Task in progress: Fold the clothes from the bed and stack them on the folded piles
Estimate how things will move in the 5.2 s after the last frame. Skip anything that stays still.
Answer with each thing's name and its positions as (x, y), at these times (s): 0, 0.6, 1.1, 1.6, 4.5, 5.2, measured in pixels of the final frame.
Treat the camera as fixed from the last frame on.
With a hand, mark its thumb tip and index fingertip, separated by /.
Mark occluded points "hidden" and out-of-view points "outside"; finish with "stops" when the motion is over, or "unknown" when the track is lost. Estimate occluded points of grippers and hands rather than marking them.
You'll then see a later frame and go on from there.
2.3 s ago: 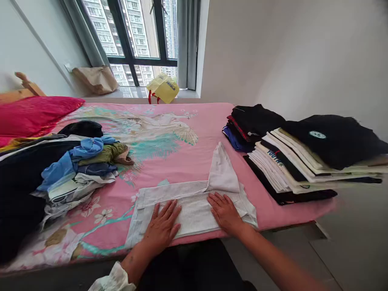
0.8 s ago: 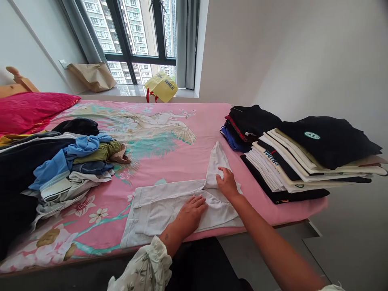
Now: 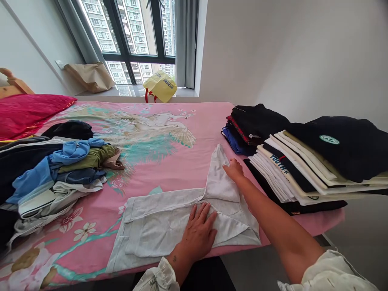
light gray long-sleeved shirt: (188, 217) (189, 220) (190, 223) (195, 217) (189, 225) (187, 227)
left hand: (214, 231)/(217, 214) (216, 230)/(205, 204) (129, 228)/(113, 219) (199, 213)/(198, 197) unknown
right hand: (223, 165)/(226, 159) (206, 197)/(202, 198) (217, 181)/(215, 174) (222, 160)/(225, 160) (237, 193)/(231, 185) (206, 202)/(201, 199)

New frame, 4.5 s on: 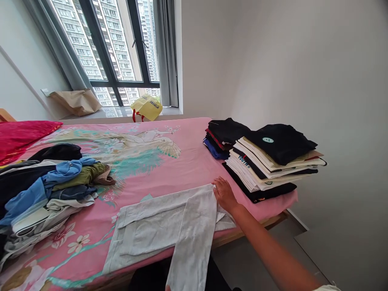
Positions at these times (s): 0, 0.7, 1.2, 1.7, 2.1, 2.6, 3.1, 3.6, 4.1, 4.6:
light gray long-sleeved shirt: (179, 222) (177, 224) (175, 221) (176, 221) (177, 222) (174, 222) (171, 222) (174, 220) (170, 222) (170, 222)
right hand: (216, 189)/(211, 184) (191, 200)/(187, 198) (212, 189)/(207, 192) (208, 195)/(208, 200) (206, 195)/(207, 200) (207, 191)/(207, 193) (208, 189)/(208, 190) (178, 202)/(175, 197) (172, 228)/(173, 206) (172, 227)/(167, 216)

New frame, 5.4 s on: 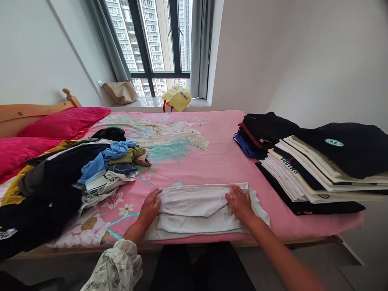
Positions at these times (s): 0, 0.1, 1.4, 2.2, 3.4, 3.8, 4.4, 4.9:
light gray long-sleeved shirt: (203, 210) (204, 211) (208, 210) (207, 210) (200, 207) (211, 203) (231, 201) (238, 200)
left hand: (161, 200)/(163, 193) (156, 210)/(157, 208) (170, 212)/(167, 212) (161, 212)/(162, 216) (160, 211)/(162, 203) (185, 191)/(184, 178) (246, 200)/(241, 189) (250, 197)/(244, 187)
right hand: (228, 195)/(229, 187) (225, 205)/(222, 197) (225, 211)/(220, 198) (240, 213)/(238, 205) (167, 211)/(164, 200) (187, 196)/(180, 186) unknown

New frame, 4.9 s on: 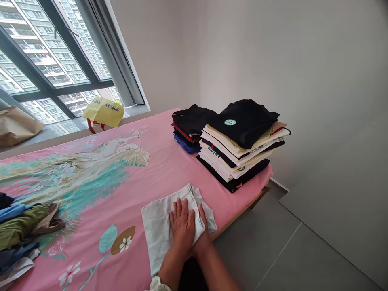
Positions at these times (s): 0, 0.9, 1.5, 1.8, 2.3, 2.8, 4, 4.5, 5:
light gray long-sleeved shirt: (176, 225) (177, 230) (177, 230) (175, 229) (174, 230) (176, 231) (145, 231) (148, 244) (151, 247)
left hand: (190, 211)/(185, 200) (150, 210)/(153, 204) (151, 224)/(150, 209) (158, 280)/(157, 252) (149, 287)/(151, 259) (171, 232)/(165, 214) (141, 285)/(155, 253) (142, 262)/(134, 243) (117, 253)/(123, 251)
right hand: (200, 205)/(180, 203) (177, 217)/(177, 203) (178, 219)/(178, 204) (178, 219)/(178, 204) (177, 220)/(178, 205) (177, 221)/(177, 205) (182, 207)/(173, 209) (152, 241)/(150, 225) (172, 219)/(173, 219)

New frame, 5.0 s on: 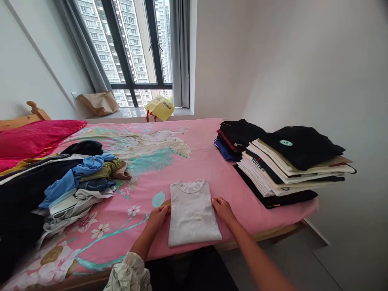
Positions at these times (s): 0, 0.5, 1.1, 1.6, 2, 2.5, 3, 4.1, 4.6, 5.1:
left hand: (172, 204)/(172, 206) (174, 201)/(172, 205) (175, 199)/(173, 206) (175, 196)/(171, 202) (174, 192)/(169, 200) (171, 190)/(169, 199) (172, 194)/(171, 203) (176, 210)/(170, 216) (177, 219)/(170, 227) (177, 226)/(171, 231)
right hand: (212, 199)/(211, 202) (210, 195)/(211, 198) (210, 193)/(211, 199) (211, 191)/(211, 197) (211, 188)/(211, 194) (209, 188)/(210, 193) (211, 192)/(212, 199) (212, 209)/(215, 214) (214, 215)/(216, 220) (218, 222)/(222, 226)

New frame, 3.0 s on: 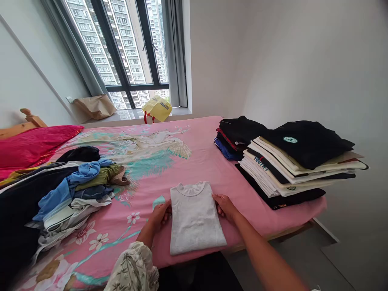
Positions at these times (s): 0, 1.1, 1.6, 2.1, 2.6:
left hand: (172, 200)/(172, 209) (176, 217)/(171, 224) (178, 227)/(171, 236) (179, 234)/(173, 240) (188, 256)/(189, 264)
right hand: (212, 196)/(215, 203) (215, 214)/(218, 219) (217, 220)/(220, 225) (222, 228)/(226, 232) (218, 235)/(219, 237)

